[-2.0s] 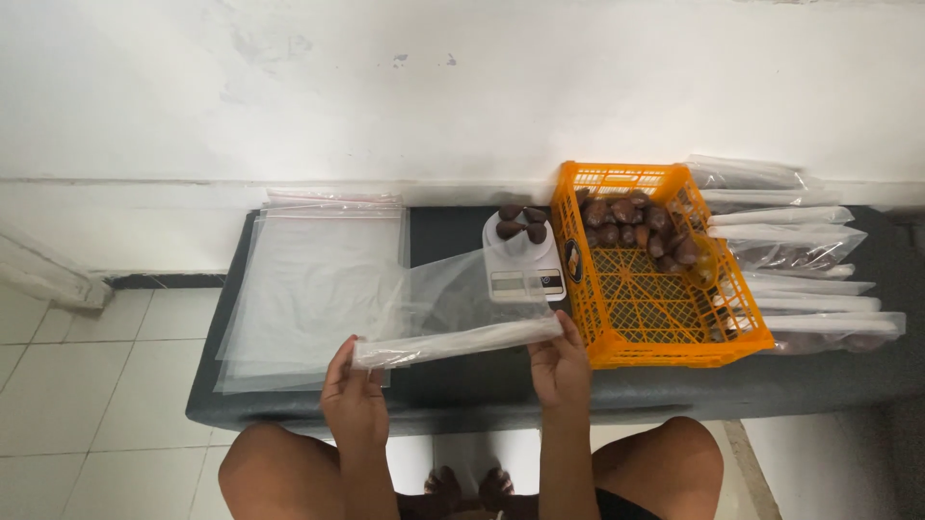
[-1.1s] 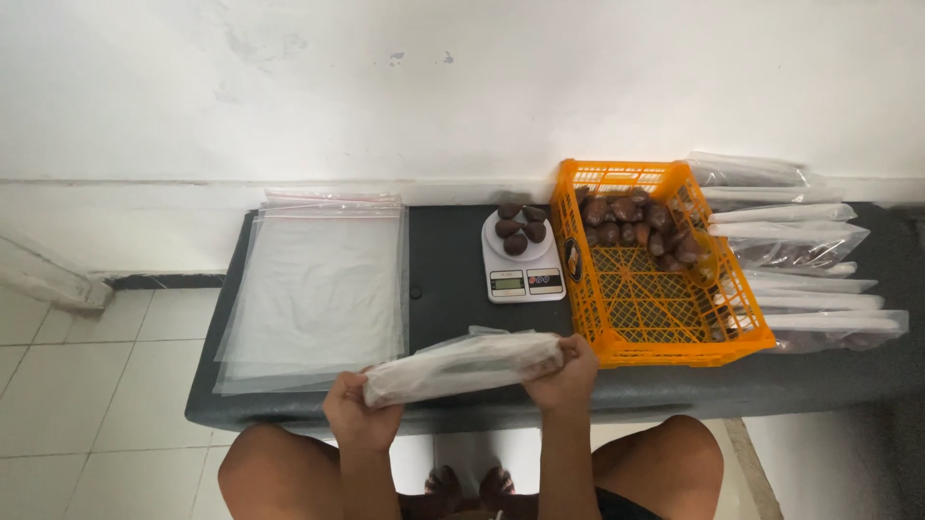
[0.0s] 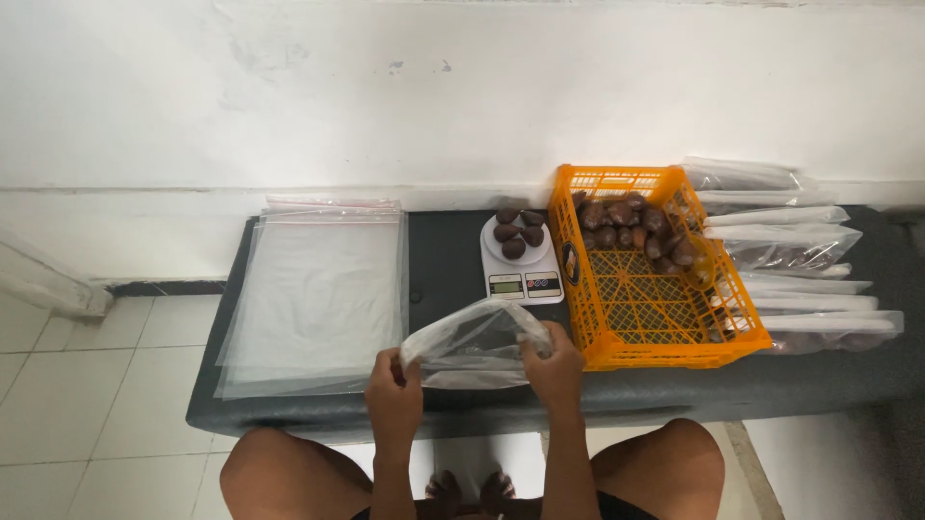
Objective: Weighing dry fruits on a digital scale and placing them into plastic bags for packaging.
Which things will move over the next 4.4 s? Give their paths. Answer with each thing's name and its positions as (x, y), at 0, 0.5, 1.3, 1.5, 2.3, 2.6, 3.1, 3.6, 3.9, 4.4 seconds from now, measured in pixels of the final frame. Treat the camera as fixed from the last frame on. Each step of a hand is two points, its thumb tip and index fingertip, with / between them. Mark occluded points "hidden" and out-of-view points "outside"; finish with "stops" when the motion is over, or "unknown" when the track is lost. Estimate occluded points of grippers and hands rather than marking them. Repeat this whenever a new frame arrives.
round dark brown fruit: (513, 248) (513, 248) (513, 248) (513, 248) (513, 248) (513, 248) (513, 248) (507, 259) (506, 253) (487, 345)
left hand: (415, 359)/(410, 358) (470, 361)/(477, 340) (462, 371)/(471, 349) (472, 387)/(467, 334) (482, 362)/(482, 364) (470, 361)/(466, 345) (474, 359)/(466, 352) (473, 357)/(465, 351) (475, 363)/(465, 349) (470, 365)/(459, 354)
right hand: (523, 337)/(531, 331) (534, 329)/(535, 332) (492, 354)/(493, 338) (485, 391)/(491, 332) (486, 362)/(484, 343) (500, 361)/(497, 340) (500, 294)/(499, 277) (514, 271)/(514, 250) (507, 261)/(513, 245) (495, 354)/(489, 335)

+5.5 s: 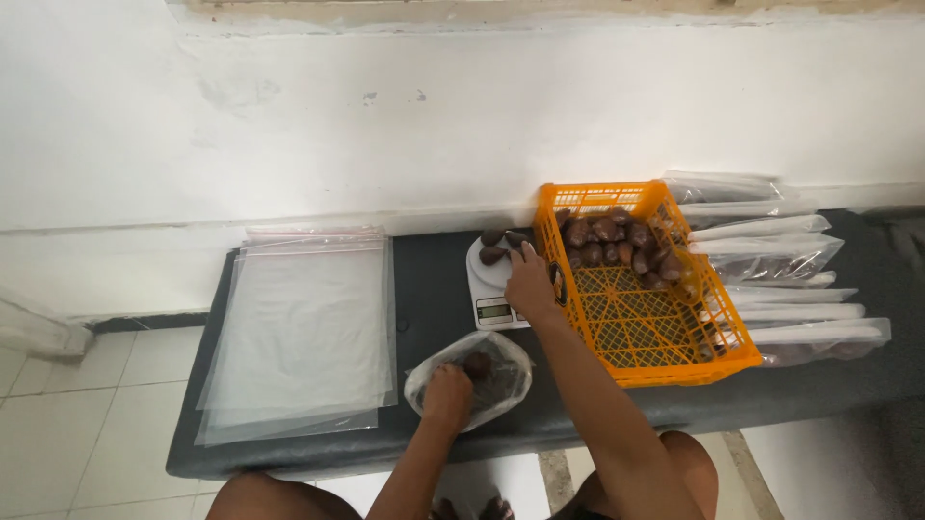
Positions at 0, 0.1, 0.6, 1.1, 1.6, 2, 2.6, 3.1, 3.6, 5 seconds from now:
dark brown teardrop fruit: (517, 256) (518, 255) (510, 274) (487, 352) (472, 354) (454, 377) (451, 374) stops
dark brown teardrop fruit: (490, 256) (490, 256) (490, 256) (490, 256) (490, 256) (490, 256) (490, 256) (489, 254) (486, 265) (478, 362)
left hand: (461, 398)/(452, 380) (463, 399)/(454, 375) (461, 391)/(457, 374) (453, 398)/(447, 374) (476, 359)/(459, 354) (454, 380)/(447, 363) (452, 364)/(451, 355) (427, 359)/(427, 391) (405, 360)/(409, 377) (451, 371)/(460, 356)
right hand: (512, 279)/(515, 252) (516, 283)/(513, 253) (504, 277)/(514, 262) (498, 358)/(498, 341) (478, 364)/(480, 340) (486, 376)/(486, 357) (504, 367)/(501, 353) (481, 282)/(485, 252) (493, 277)/(484, 262) (491, 376)/(491, 363)

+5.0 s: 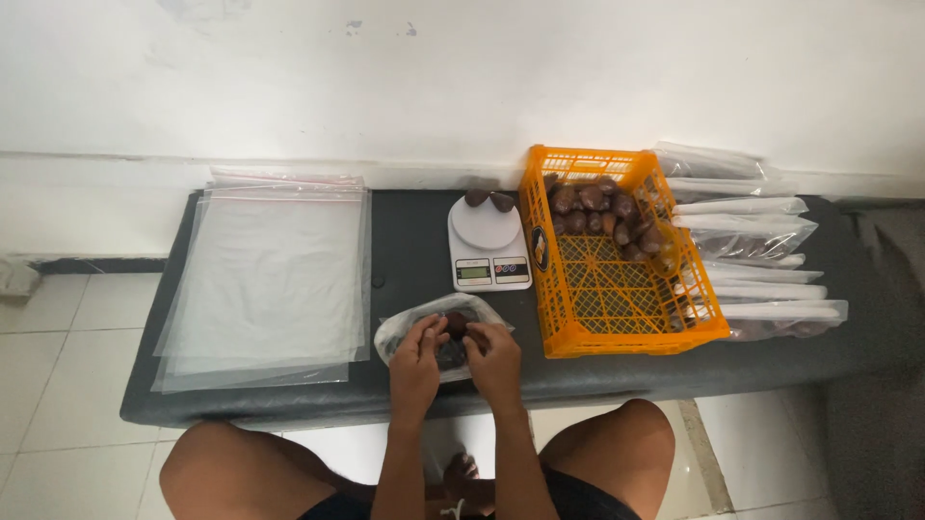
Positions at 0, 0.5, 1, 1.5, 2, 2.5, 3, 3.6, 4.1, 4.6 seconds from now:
dark brown teardrop fruit: (455, 324) (475, 342) stops
pointed dark brown fruit: (502, 202) (502, 202) (501, 201) (499, 210) (493, 232) (499, 303) (440, 325) hidden hidden hidden
left hand: (428, 331)/(438, 316) (418, 345)/(425, 315) (394, 324)/(421, 342) (388, 323)/(416, 332) (391, 324)/(420, 337) (421, 330)/(433, 325) (439, 338)/(435, 316) (442, 370)/(446, 352) (436, 356)/(437, 349) (449, 362)/(447, 349)
right hand: (467, 338)/(468, 325) (508, 337)/(510, 299) (494, 225)/(506, 201) (500, 224)/(505, 208) (506, 231)/(502, 226) (518, 310)/(507, 304) (455, 333)/(450, 328) (518, 324)/(514, 318) (516, 323)/(509, 317) (486, 225)/(480, 226)

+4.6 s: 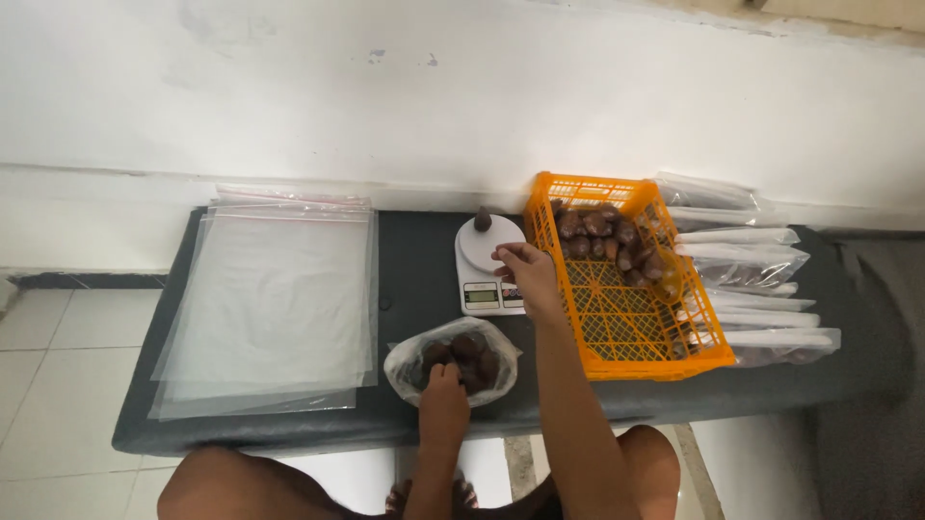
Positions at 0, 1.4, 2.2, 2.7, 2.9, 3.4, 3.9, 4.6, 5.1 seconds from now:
clear plastic zip bag: (452, 363) (452, 363) (452, 363) (452, 363) (452, 363) (457, 361) (457, 365) (469, 379) (464, 388)
small dark brown fruit: (483, 221) (492, 278) (462, 361) hidden hidden hidden hidden hidden hidden
left hand: (460, 386)/(457, 373) (441, 363)/(442, 360) (463, 378)/(452, 354) (440, 396)/(448, 376) (443, 396)/(447, 375) (442, 377)/(445, 371) (406, 376)/(383, 360) (423, 384)/(422, 380) (396, 378)/(395, 385)
right hand: (503, 251)/(496, 251) (510, 265)/(494, 264) (485, 363)/(480, 354) (532, 352)/(528, 347) (532, 352)/(529, 347) (536, 352)/(533, 346) (505, 368)/(508, 361) (515, 364)/(520, 363) (547, 368)/(537, 375)

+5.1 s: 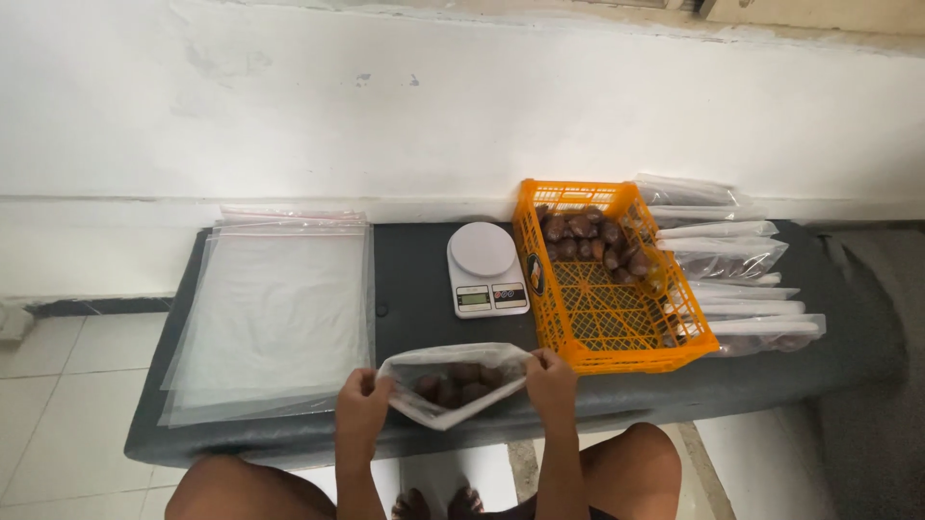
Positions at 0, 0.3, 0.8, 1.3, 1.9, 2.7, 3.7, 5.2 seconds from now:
clear plastic zip bag: (454, 384) (456, 385) (454, 377) (465, 372) (462, 371) (469, 383) (473, 380) (422, 289)
left hand: (388, 375)/(387, 383) (407, 374)/(415, 368) (355, 381)/(371, 367) (402, 375)/(406, 365) (366, 376)/(368, 368) (429, 370)/(417, 375) (409, 368)/(401, 370) (312, 230)/(313, 226)
right hand: (532, 361)/(524, 369) (513, 353)/(507, 358) (546, 363)/(542, 354) (530, 357)/(529, 352) (564, 357)/(561, 347) (522, 355)/(521, 351) (539, 356)/(552, 357) (523, 222)/(518, 217)

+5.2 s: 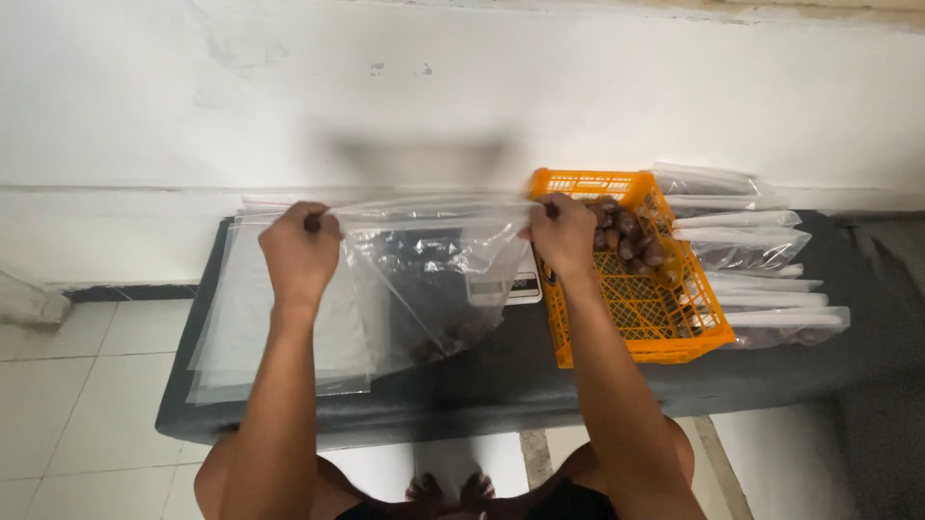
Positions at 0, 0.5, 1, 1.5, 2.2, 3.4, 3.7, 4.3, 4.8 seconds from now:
clear plastic zip bag: (434, 277) (405, 247) (411, 263) (414, 270) (415, 280) (416, 283) (413, 272) (415, 249) (392, 212)
left hand: (327, 219)/(328, 215) (330, 277)/(324, 264) (367, 323)/(358, 320) (339, 329)/(338, 323) (376, 326)/(369, 318) (332, 361)/(333, 343) (332, 340)/(340, 324) (286, 157)/(292, 142) (258, 213)/(269, 196)
right hand: (535, 211)/(530, 206) (480, 269)/(474, 255) (461, 307)/(467, 300) (495, 295)/(492, 285) (458, 318)/(464, 311) (503, 324)/(501, 319) (502, 306)/(501, 298) (524, 153)/(526, 144) (506, 193)/(503, 181)

